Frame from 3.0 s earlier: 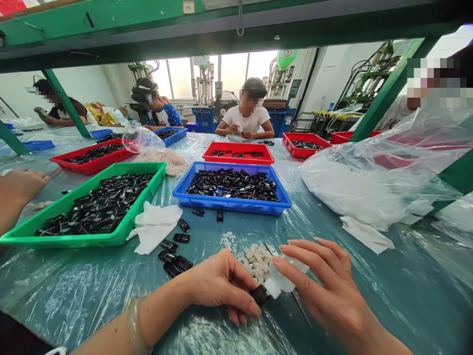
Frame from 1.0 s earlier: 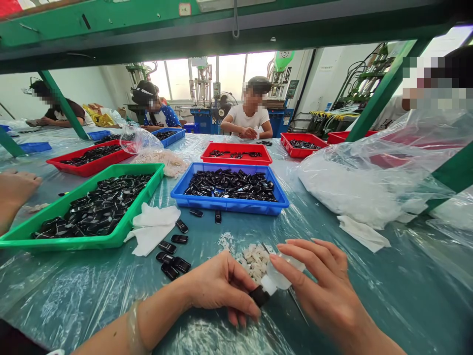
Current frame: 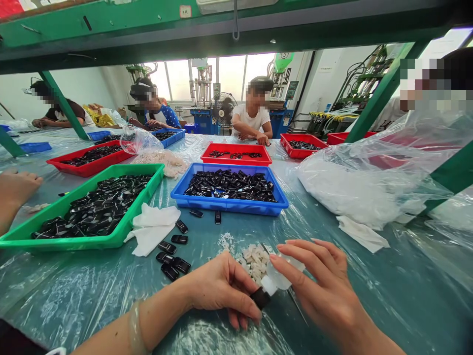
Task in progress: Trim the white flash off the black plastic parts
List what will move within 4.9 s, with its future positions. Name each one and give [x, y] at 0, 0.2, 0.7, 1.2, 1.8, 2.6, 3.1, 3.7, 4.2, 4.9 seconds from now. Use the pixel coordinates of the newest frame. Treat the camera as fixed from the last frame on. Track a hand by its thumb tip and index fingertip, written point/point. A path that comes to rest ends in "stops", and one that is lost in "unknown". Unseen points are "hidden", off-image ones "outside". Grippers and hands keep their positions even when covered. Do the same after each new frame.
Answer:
black plastic part: [260, 298] [259, 297] [261, 297] [261, 296] [261, 298] [260, 296] [260, 297] [246, 257] [210, 212] [211, 215]
small translucent squeeze bottle: [281, 276] [282, 277] [282, 274] [283, 272] [283, 273] [284, 275] [283, 274] [295, 246] [301, 237] [298, 241]
left hand: [264, 318]/[263, 317] [263, 319]/[263, 316] [265, 317]/[263, 316] [264, 315]/[262, 317] [264, 316]/[264, 318] [264, 317]/[263, 316] [266, 316]/[265, 315] [255, 276]/[257, 269] [219, 221]/[221, 217] [220, 222]/[221, 219]
right hand: [296, 262]/[273, 263] [294, 264]/[274, 266] [295, 261]/[273, 264] [298, 261]/[274, 263] [297, 262]/[273, 263] [300, 261]/[275, 264] [297, 261]/[275, 265] [295, 248]/[289, 233] [288, 238]/[295, 236] [288, 240]/[297, 224]

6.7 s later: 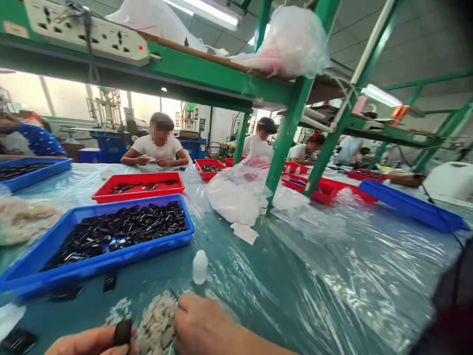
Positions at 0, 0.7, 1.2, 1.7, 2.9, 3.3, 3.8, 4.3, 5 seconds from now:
black plastic part: hidden hidden outside [150, 354] [133, 324] [98, 304] [98, 309] [140, 346] [148, 353]
small white plastic piece: hidden hidden [160, 328] hidden hidden hidden hidden [145, 326] [147, 338]
right hand: [176, 342]/[176, 335] [153, 324]/[151, 315] [152, 336]/[154, 330] [152, 345]/outside outside/[142, 311] outside [109, 349]/outside [154, 312]/[152, 326] [151, 333]/[143, 340]

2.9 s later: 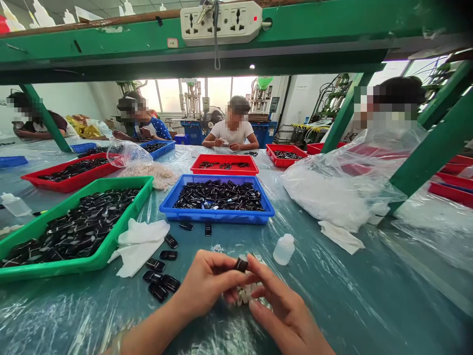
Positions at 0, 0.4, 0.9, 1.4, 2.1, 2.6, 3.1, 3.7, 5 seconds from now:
black plastic part: [241, 265] [217, 240] [218, 244] [246, 283] [251, 292] [251, 292] [249, 290] [249, 292] [249, 296]
small white plastic piece: hidden hidden hidden [251, 272] [253, 281] [254, 281] [252, 280] [253, 282] hidden
left hand: [245, 274]/[244, 283] [225, 246]/[224, 248] [226, 250]/[225, 250] [253, 295]/[259, 290] [255, 304]/[262, 302] [256, 303]/[261, 303] [256, 301]/[260, 307] [257, 306]/[263, 308] [257, 310]/[264, 311]
right hand: [254, 296]/[248, 260] [232, 283]/[225, 294] [216, 272]/[206, 277] [259, 266]/[255, 275] [257, 279]/[250, 281] [258, 286]/[250, 284] [255, 288]/[249, 281] [254, 293]/[248, 284] [257, 297]/[250, 285]

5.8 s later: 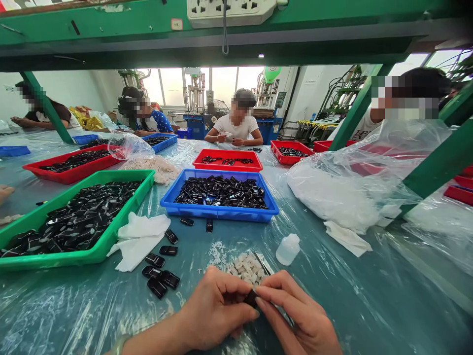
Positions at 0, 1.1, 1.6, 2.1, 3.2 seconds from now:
black plastic part: [251, 299] [252, 290] [253, 293] [241, 283] [244, 295]
left hand: [257, 310]/[260, 322] [256, 305]/[251, 258] [247, 278]/[252, 257] [247, 295]/[258, 282] [244, 273]/[252, 301]
right hand: [262, 300]/[247, 290] [253, 307]/[248, 273] [251, 311]/[250, 276] [252, 308]/[244, 268] [251, 312]/[244, 272]

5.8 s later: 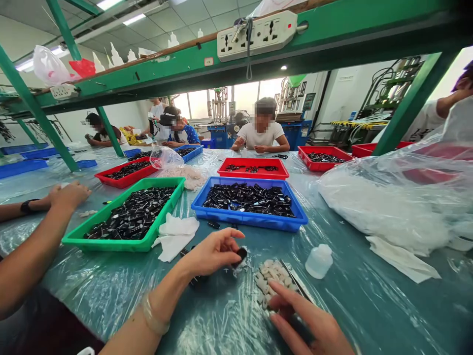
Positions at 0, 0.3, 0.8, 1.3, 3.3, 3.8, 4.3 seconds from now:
black plastic part: [239, 257] [268, 302] [270, 301] [275, 291] [267, 280] [273, 289] [274, 290]
small translucent squeeze bottle: [319, 261] [319, 261] [319, 261] [319, 261] hidden hidden [309, 272]
left hand: [239, 257]/[243, 240] [266, 313]/[270, 275] [279, 289]/[267, 279] [277, 272]/[276, 284] [285, 292]/[287, 287] [287, 304]/[288, 298] [285, 311]/[288, 302]
right hand: [278, 314]/[267, 284] [276, 312]/[259, 295] [269, 322]/[273, 307] [269, 308]/[278, 299] unknown

